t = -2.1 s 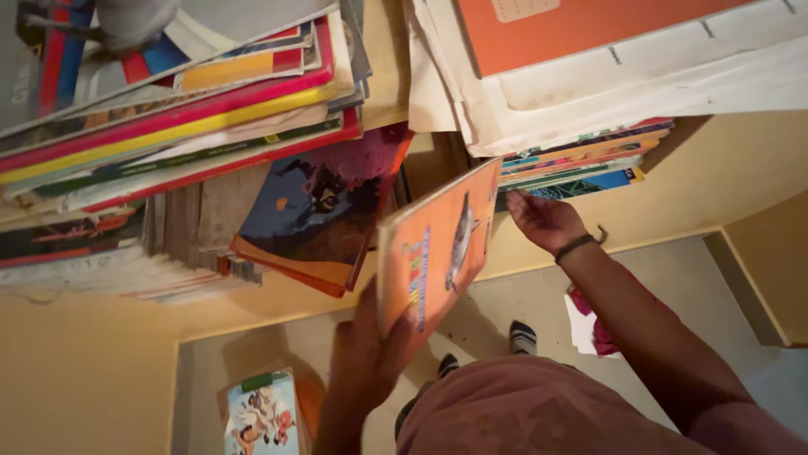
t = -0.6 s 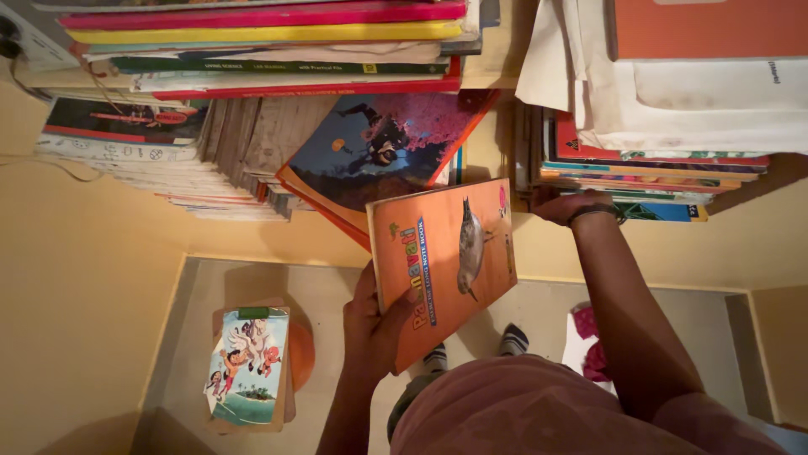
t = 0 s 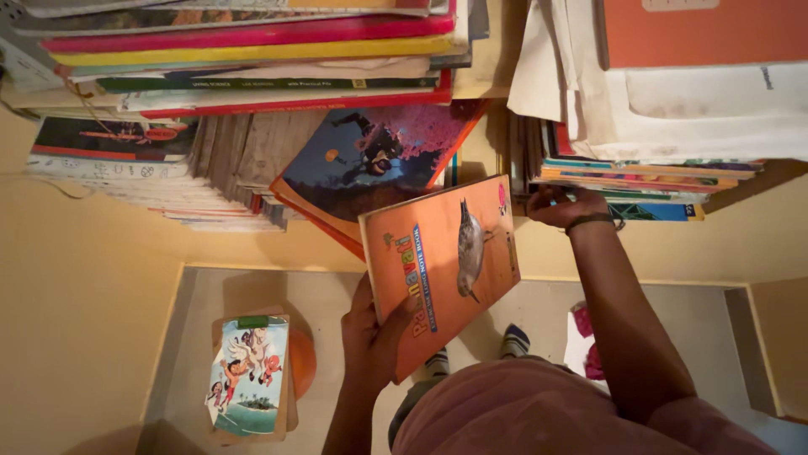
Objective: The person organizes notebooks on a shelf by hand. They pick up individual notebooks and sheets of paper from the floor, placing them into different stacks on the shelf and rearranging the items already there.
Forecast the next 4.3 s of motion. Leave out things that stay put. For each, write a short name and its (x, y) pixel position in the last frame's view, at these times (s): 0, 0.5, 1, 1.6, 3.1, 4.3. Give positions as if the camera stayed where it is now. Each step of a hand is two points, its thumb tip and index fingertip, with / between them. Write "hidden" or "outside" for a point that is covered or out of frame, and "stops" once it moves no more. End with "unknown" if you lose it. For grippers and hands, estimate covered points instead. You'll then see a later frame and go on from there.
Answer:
orange notebook with bird cover: (442, 269) (503, 254) (546, 208) (561, 222) (609, 189) (617, 177)
left hand: (410, 299)/(393, 264) (445, 290)/(432, 262) (483, 194)/(471, 184) (462, 205)/(457, 187) (528, 204)/(509, 189) (533, 277)/(536, 253)
right hand: (569, 180)/(559, 178) (629, 148)/(586, 142) (591, 152)/(561, 153) (626, 237)/(609, 247) (635, 201)/(615, 204) (575, 248)/(562, 256)

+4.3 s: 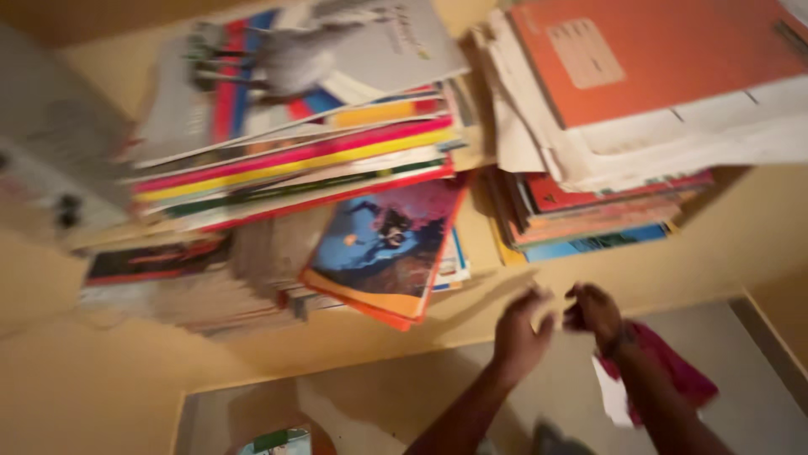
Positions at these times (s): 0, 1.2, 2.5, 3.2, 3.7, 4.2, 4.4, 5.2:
grey notebook with white horse cover: (297, 70) (297, 70) (315, 76) (532, 355) (572, 406) (579, 238) (593, 205) (585, 213)
left hand: (553, 317)/(549, 295) (301, 267)/(289, 251) (255, 169)/(258, 149) outside/(480, 451) (494, 437)/(485, 393) (511, 258)/(498, 238) (544, 241)/(504, 207) (530, 216)/(506, 195)
right hand: (579, 288)/(570, 298) (328, 202)/(325, 152) (413, 150)/(441, 106) (635, 353)/(619, 343) (663, 390)/(640, 378) (759, 268)/(691, 256) (702, 257)/(663, 244) (643, 212)/(643, 199)

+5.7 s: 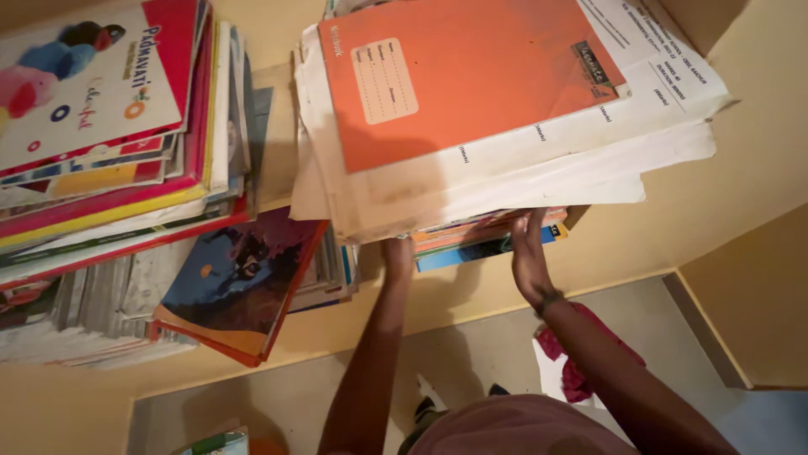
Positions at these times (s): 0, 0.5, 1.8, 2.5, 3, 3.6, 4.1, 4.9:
white notebook with colorful ducks cover: (82, 82) (82, 82) (82, 82) (37, 73) (45, 72) (325, 318) (476, 372) (459, 214)
left hand: (403, 221)/(400, 211) (404, 232)/(402, 224) outside outside outside outside (384, 427)/(350, 398) (379, 247)/(364, 227)
right hand: (517, 222)/(541, 203) (505, 235)/(548, 211) (19, 160)/(4, 104) (54, 169)/(22, 133) (70, 180)/(57, 162) (478, 256)/(453, 246) (585, 350)/(568, 340) (564, 283)/(553, 249)

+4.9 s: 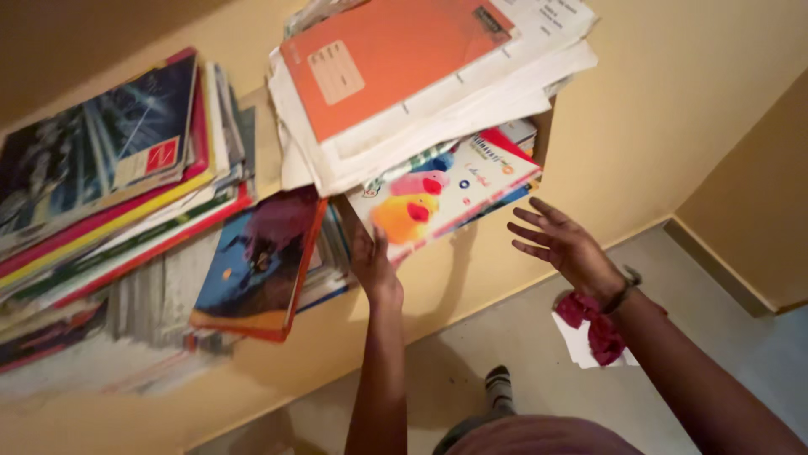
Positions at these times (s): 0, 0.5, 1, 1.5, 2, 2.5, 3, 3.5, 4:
white notebook with colorful ducks cover: (444, 190) (464, 179) (447, 194) (417, 162) stops
dark blue notebook with motorcycle cover: (95, 152) (95, 152) (95, 152) (95, 152) (95, 152) (95, 152) (96, 135) (88, 140) (131, 202)
left hand: (381, 232)/(365, 222) (426, 216)/(403, 237) (421, 203)/(398, 193) (398, 280)/(391, 265) (149, 284)/(116, 265) (124, 271)/(101, 253) (91, 223)/(24, 185) (88, 200)/(53, 182) (105, 290)/(86, 282)
right hand: (544, 219)/(531, 198) (492, 206)/(497, 168) (488, 199)/(497, 172) (437, 275)/(431, 233) (203, 268)/(157, 226) (154, 190)/(128, 142) (204, 156)/(199, 159) (165, 174)/(157, 159) (254, 190)/(228, 173)

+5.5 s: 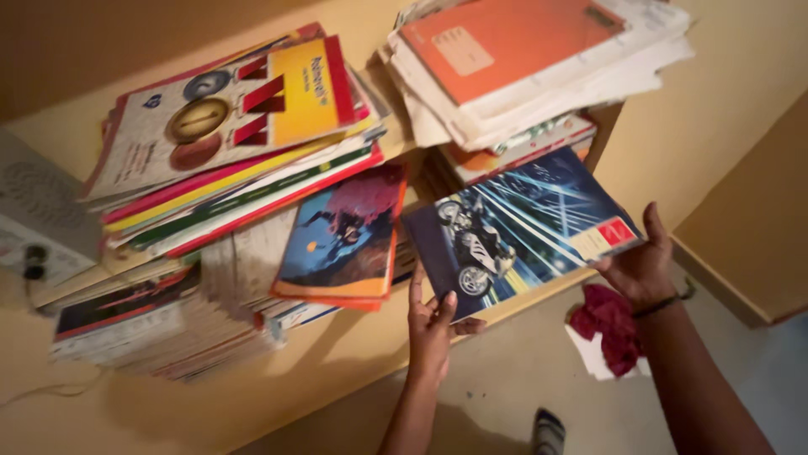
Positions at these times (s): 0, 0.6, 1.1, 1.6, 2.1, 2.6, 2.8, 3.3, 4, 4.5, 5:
dark blue notebook with motorcycle cover: (520, 233) (507, 175) (507, 170) (513, 167) (509, 166) (521, 156) (514, 160) (515, 160) (514, 146) stops
left hand: (452, 294)/(420, 262) (462, 213)/(432, 200) (471, 207)/(441, 190) (478, 205)/(440, 190) (467, 202)/(440, 186) (479, 179)/(455, 168) (477, 189)/(457, 186) (486, 191)/(454, 178) (498, 218)/(492, 198) (364, 271)/(361, 254) (300, 314)/(296, 298)
right hand: (654, 205)/(593, 203) (584, 156)/(579, 140) (569, 160)/(573, 145) (558, 168)/(580, 139) (540, 178)/(561, 143) (543, 172)/(550, 140) (545, 172)/(549, 141) (547, 174)/(554, 139) (516, 222)/(512, 188) (381, 223)/(371, 208) (311, 149)/(288, 123)

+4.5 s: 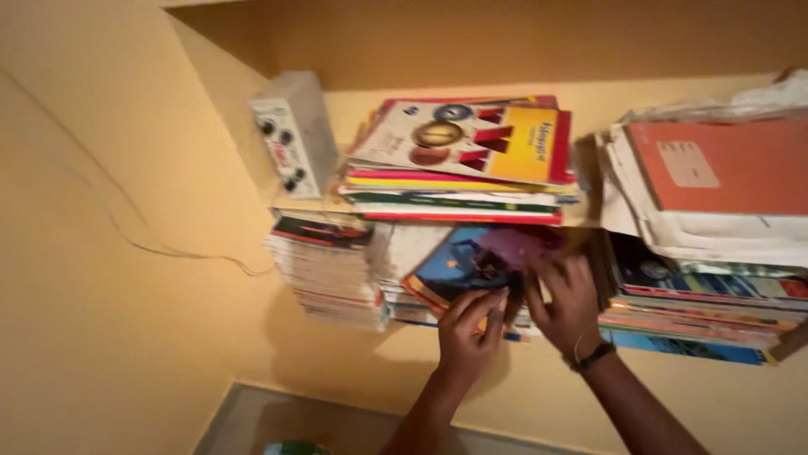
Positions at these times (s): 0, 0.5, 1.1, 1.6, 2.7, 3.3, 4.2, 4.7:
white and yellow notebook with medals cover: (461, 139) (461, 134) (480, 182) (506, 326) (669, 338) (692, 305) (709, 293) (723, 288)
left hand: (497, 304)/(503, 290) (431, 307)/(436, 293) (404, 275)/(429, 270) (407, 320)/(413, 290) (611, 337)/(588, 309) (608, 312)/(581, 280) (648, 296)/(615, 262) (642, 325)/(635, 305)
right hand: (530, 275)/(530, 258) (509, 191)/(506, 166) (525, 245)/(529, 236) (604, 394)/(605, 385) (736, 378)/(798, 380) (727, 333)/(763, 323) (717, 334)/(737, 300) (680, 331)/(691, 307)

